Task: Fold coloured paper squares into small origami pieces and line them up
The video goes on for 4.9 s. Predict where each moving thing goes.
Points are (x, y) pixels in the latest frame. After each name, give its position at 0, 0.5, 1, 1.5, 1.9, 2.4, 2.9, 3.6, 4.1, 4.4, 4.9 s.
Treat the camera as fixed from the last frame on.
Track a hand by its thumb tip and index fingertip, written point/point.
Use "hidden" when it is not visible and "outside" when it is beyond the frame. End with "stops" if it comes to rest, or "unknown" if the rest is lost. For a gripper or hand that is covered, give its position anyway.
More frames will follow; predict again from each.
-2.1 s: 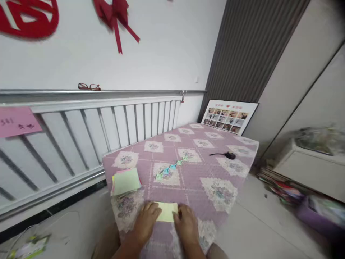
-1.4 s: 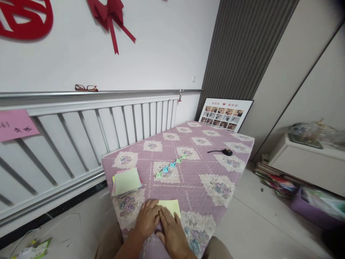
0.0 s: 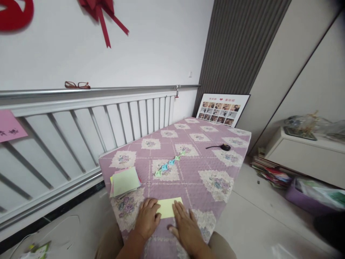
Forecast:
left hand: (158, 214)/(162, 208) (158, 212)/(161, 208) (157, 212)/(162, 209) (152, 209)/(153, 194) (156, 215)/(162, 213) (158, 220)/(162, 219) (158, 211)/(157, 215) (159, 213)/(163, 211) (157, 214)/(164, 206) stops
right hand: (172, 228)/(173, 206) (170, 219)/(167, 210) (171, 213)/(168, 212) (173, 202)/(171, 199) (168, 208)/(166, 204) (172, 218)/(167, 215) (172, 209)/(170, 208) (171, 207)/(172, 211) (172, 208)/(171, 202) (167, 212)/(165, 199) (166, 223)/(164, 204)

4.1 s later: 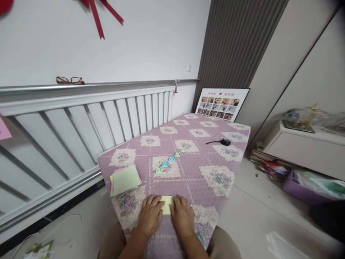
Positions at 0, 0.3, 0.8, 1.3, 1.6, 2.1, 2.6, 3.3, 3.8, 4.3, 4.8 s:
left hand: (160, 211)/(166, 203) (160, 211)/(166, 202) (160, 211)/(166, 202) (160, 211)/(165, 202) (160, 211)/(165, 202) (159, 211)/(158, 193) (158, 215)/(163, 212) (155, 220)/(160, 220) (156, 212)/(156, 217) (156, 211)/(154, 215) (156, 210)/(153, 214)
right hand: (174, 205)/(173, 198) (169, 209)/(167, 196) (169, 220)/(166, 201) (176, 213)/(176, 201) (174, 210)/(174, 200) (176, 212)/(175, 213) (173, 217)/(170, 215) (169, 220)/(169, 221) (171, 213)/(173, 217) stops

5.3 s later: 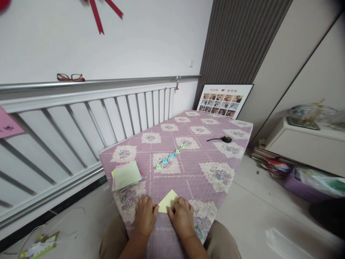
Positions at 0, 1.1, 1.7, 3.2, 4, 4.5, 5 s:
yellow paper square: (168, 202) (169, 203) (169, 202) (175, 204) (169, 213) (169, 211) (169, 209)
left hand: (155, 204)/(154, 207) (148, 218)/(157, 210) (153, 215)/(157, 212) (161, 217)/(166, 201) (159, 219)/(165, 219) (156, 218)/(163, 218) (157, 215)/(158, 218)
right hand: (170, 207)/(173, 211) (172, 206)/(172, 207) (168, 213)/(165, 208) (183, 200)/(180, 193) (177, 212)/(174, 197) (180, 219)/(175, 220) (174, 216)/(174, 220)

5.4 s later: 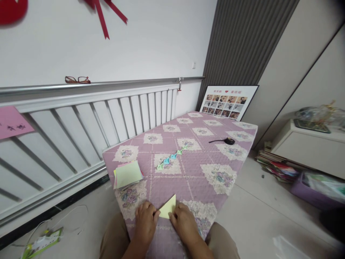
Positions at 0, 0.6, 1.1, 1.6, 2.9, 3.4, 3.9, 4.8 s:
left hand: (157, 210)/(156, 215) (156, 209)/(154, 212) (165, 215)/(169, 212) (165, 219)/(170, 213) (149, 223)/(158, 214) (149, 220)/(158, 214) (156, 215)/(158, 213) (163, 211)/(164, 206)
right hand: (172, 213)/(173, 218) (173, 213)/(173, 215) (173, 212)/(174, 214) (173, 221)/(168, 217) (176, 217)/(177, 204) (173, 212)/(178, 198) (171, 210)/(177, 195) (175, 207)/(177, 197)

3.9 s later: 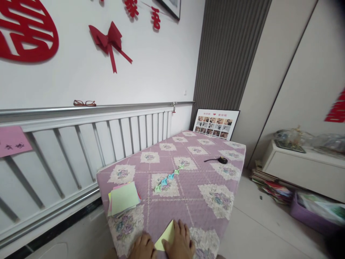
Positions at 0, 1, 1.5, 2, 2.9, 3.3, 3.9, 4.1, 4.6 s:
yellow paper square: (167, 237) (170, 235) (173, 234) (174, 205) (179, 181) (181, 184) stops
left hand: (153, 248)/(155, 246) (161, 242)/(162, 235) (168, 246)/(168, 245) (167, 206)/(169, 208) (179, 183)/(180, 186) (179, 184)/(180, 187) (180, 185)/(179, 187) stops

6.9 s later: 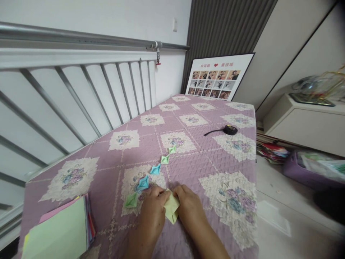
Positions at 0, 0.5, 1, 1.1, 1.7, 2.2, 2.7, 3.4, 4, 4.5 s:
left hand: (160, 205)/(173, 194) (159, 213)/(172, 205) (165, 210)/(169, 206) (165, 211)/(169, 205) (164, 212)/(166, 204) (167, 220)/(168, 207) (166, 218)/(167, 209) (163, 208)/(165, 209) (160, 202)/(160, 208) (161, 199)/(158, 207)
right hand: (179, 198)/(174, 198) (181, 206)/(173, 203) (176, 205)/(171, 203) (175, 207)/(172, 203) (178, 211)/(170, 204) (180, 216)/(169, 205) (177, 207)/(175, 211) (177, 206)/(176, 209) (176, 200)/(181, 204) (176, 196)/(181, 202)

